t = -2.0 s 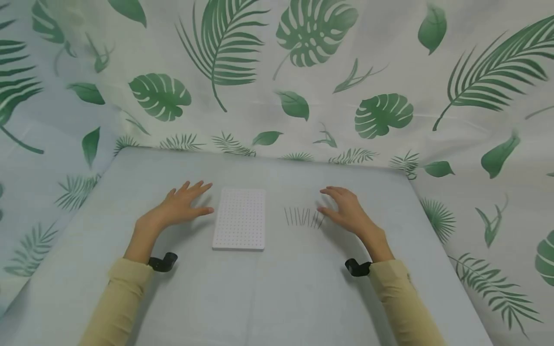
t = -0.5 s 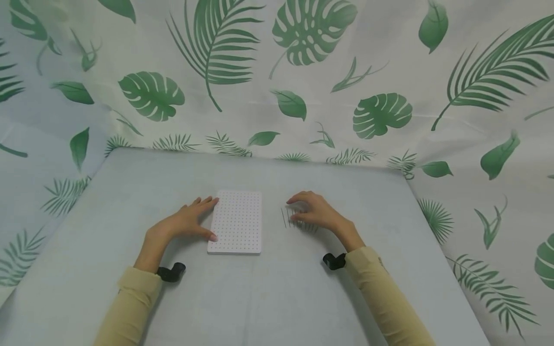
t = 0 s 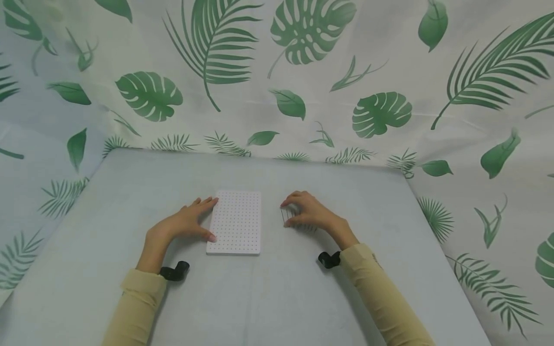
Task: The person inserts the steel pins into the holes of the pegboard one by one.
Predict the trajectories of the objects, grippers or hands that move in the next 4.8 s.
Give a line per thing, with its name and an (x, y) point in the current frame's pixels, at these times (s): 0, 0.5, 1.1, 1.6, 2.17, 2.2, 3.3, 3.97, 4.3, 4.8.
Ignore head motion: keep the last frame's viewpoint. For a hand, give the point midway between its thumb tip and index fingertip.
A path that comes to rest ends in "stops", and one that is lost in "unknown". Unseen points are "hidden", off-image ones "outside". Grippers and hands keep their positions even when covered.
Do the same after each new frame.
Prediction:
thin steel pin: (283, 217) (284, 217) (281, 214) (279, 212) (276, 211) (276, 212) (265, 202) (254, 198) (249, 195) (244, 195)
right hand: (292, 216) (293, 218) (292, 214) (289, 209) (286, 210) (286, 210) (274, 201) (264, 195) (260, 193) (255, 192)

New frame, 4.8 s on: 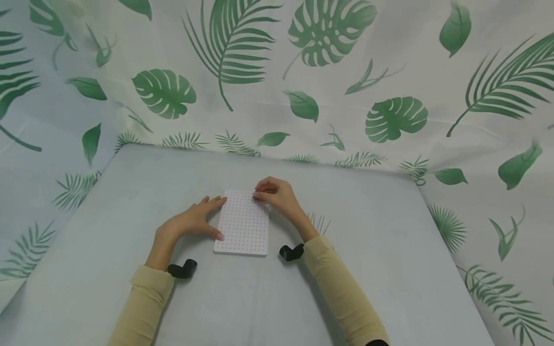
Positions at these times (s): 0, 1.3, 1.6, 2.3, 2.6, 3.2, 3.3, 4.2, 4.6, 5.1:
right hand: (265, 193) (261, 197) (260, 199) (262, 198) (268, 199) (281, 203) (285, 205) (305, 214) (306, 218) (305, 219)

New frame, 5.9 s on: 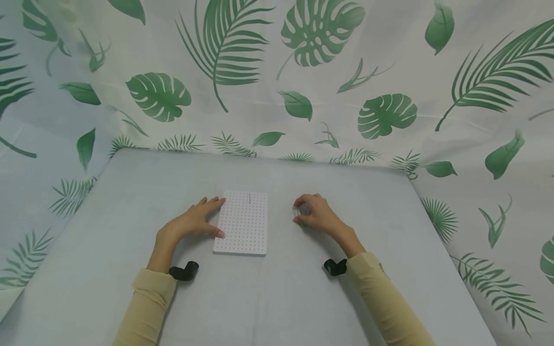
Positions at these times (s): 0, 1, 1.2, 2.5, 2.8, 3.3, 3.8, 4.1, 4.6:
thin steel pin: (294, 213) (287, 205) (285, 206) (267, 202) (261, 202) (253, 202) (250, 203) stops
right hand: (304, 213) (296, 206) (295, 205) (278, 198) (274, 196) (266, 196) (261, 198) (259, 198) (257, 199)

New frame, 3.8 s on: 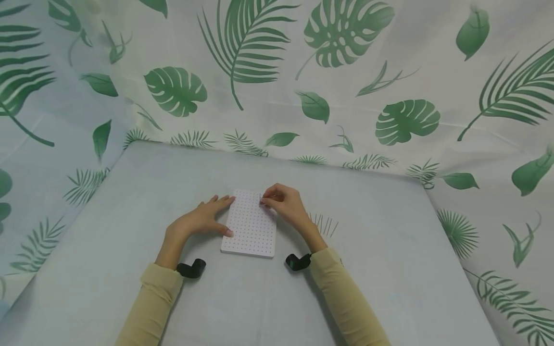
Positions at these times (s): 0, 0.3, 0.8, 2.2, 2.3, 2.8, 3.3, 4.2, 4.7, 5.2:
right hand: (273, 199) (270, 199) (268, 200) (285, 205) (288, 205) (303, 204) (314, 207) (317, 221) (318, 221) (322, 214)

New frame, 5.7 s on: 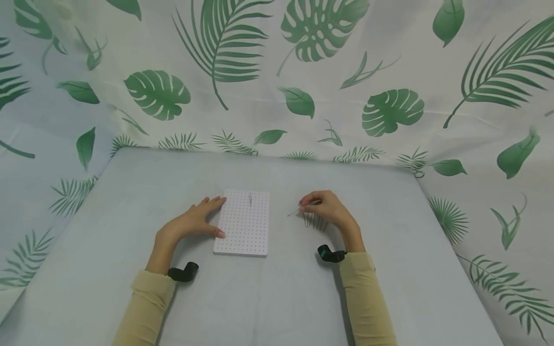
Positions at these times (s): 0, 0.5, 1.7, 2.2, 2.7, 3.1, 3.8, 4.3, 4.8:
thin steel pin: (294, 211) (293, 207) (277, 207) (267, 204) (258, 203) (253, 202) (249, 203) stops
right hand: (309, 208) (306, 204) (288, 199) (279, 195) (269, 194) (264, 194) (259, 199) stops

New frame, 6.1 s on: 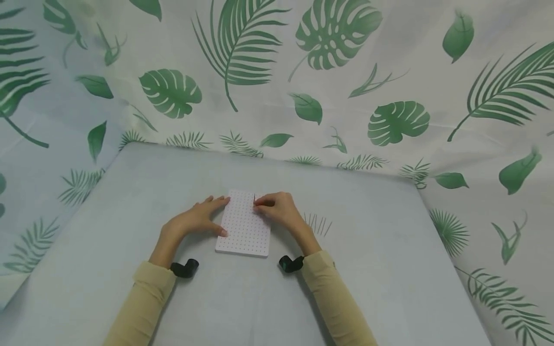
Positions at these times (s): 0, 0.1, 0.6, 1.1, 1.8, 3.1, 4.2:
right hand: (264, 207) (267, 207) (288, 210) (306, 206) (316, 217) (316, 220) (319, 210)

